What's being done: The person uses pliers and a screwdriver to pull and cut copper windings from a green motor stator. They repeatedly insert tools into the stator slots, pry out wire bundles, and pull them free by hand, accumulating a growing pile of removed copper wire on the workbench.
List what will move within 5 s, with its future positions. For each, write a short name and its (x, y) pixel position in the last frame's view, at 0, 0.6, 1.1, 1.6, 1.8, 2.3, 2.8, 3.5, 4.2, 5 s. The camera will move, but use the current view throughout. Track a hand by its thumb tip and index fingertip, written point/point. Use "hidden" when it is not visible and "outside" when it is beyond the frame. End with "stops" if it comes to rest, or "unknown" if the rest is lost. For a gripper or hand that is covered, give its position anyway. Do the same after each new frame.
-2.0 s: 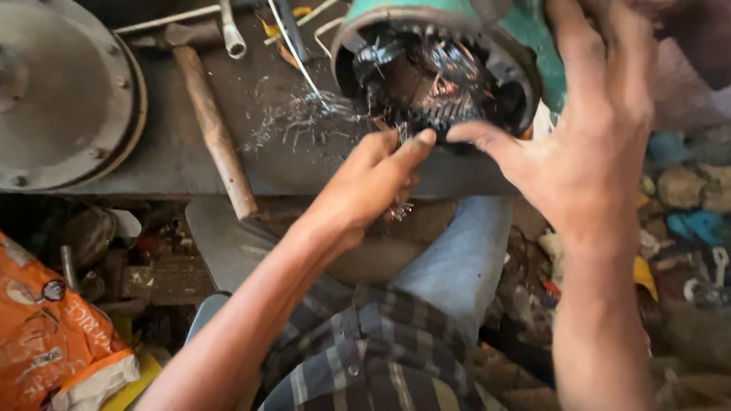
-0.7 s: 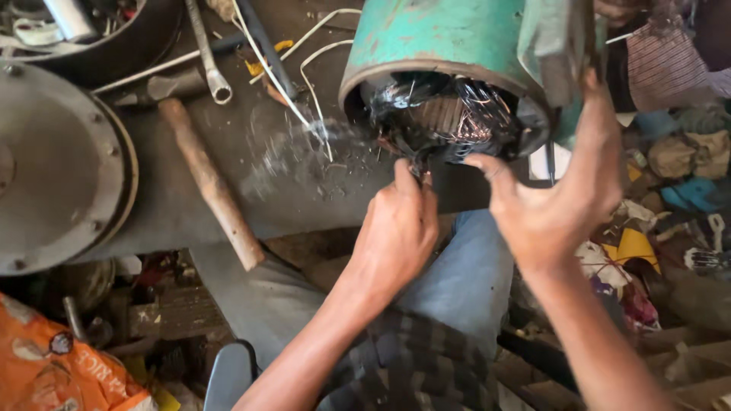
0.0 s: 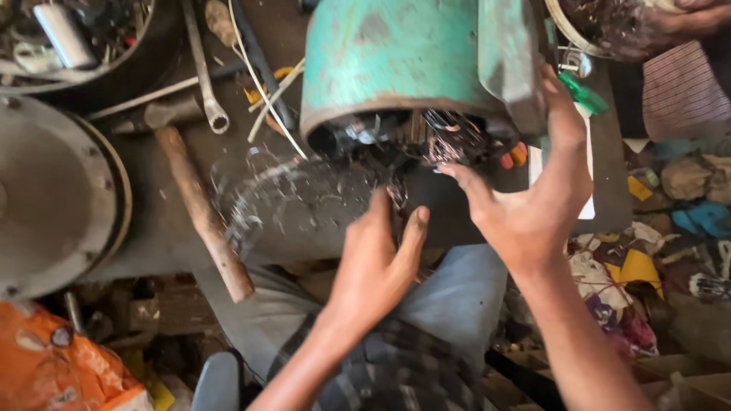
bundle of copper winding wire: (397, 200) (390, 218) (402, 221) (427, 196) (432, 193) (406, 199) (406, 205) (382, 195) (410, 200) (416, 201)
left hand: (422, 214)/(404, 202) (396, 242)/(374, 209) (399, 238)/(383, 209) (383, 208)/(374, 201) (376, 215)/(372, 192) (436, 239)/(413, 242) (404, 251)/(385, 252) (392, 217)/(374, 213) (401, 234)/(372, 199) (403, 220)/(389, 210)
right hand: (443, 167)/(548, 102) (415, 217)/(420, 186) (395, 191)/(408, 182) (437, 190)/(438, 177) (453, 190)/(448, 176) (429, 202)/(420, 200) (423, 208)/(424, 202) (395, 214)/(396, 198) (445, 203)/(426, 193) (516, 184)/(513, 175)

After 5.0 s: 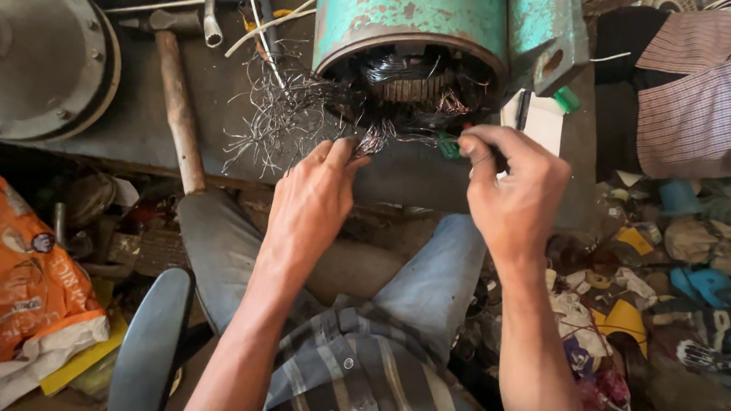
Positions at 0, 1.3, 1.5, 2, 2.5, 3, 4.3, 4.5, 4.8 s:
bundle of copper winding wire: (372, 143) (359, 158) (353, 154) (358, 157) (367, 139) (387, 156) (359, 163) (317, 199) (360, 159)
left hand: (359, 163)/(349, 152) (353, 162)/(357, 186) (349, 162)/(350, 170) (370, 173)/(344, 172) (391, 133)/(356, 153) (375, 132)/(371, 133) (334, 189)/(316, 155) (344, 174)/(328, 147) (333, 181)/(316, 153)
right hand: (470, 142)/(468, 132) (398, 153)/(387, 130) (410, 148)/(400, 132) (400, 143)/(388, 142) (377, 134)/(370, 143) (397, 135)/(383, 142) (384, 139)/(374, 154) (344, 159)/(345, 171) (390, 137)/(379, 143)

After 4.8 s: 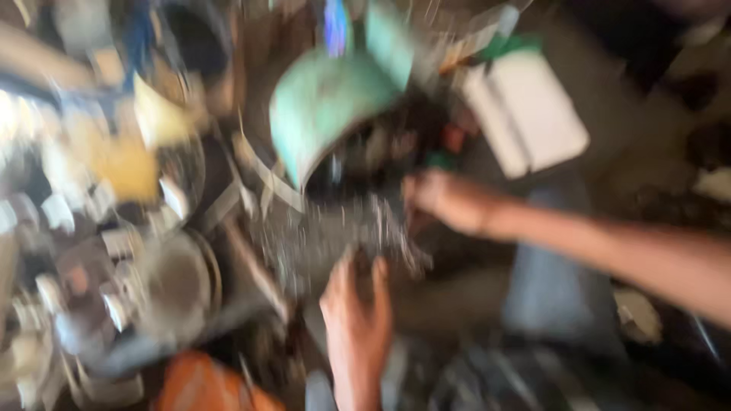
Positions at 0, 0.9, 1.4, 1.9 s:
left hand: (379, 268)/(355, 252) (394, 215)/(384, 221) (407, 224)/(393, 220) (412, 213)/(401, 226)
right hand: (411, 197)/(406, 206) (421, 201)/(411, 208) (423, 197)/(417, 203) (428, 196)/(420, 201)

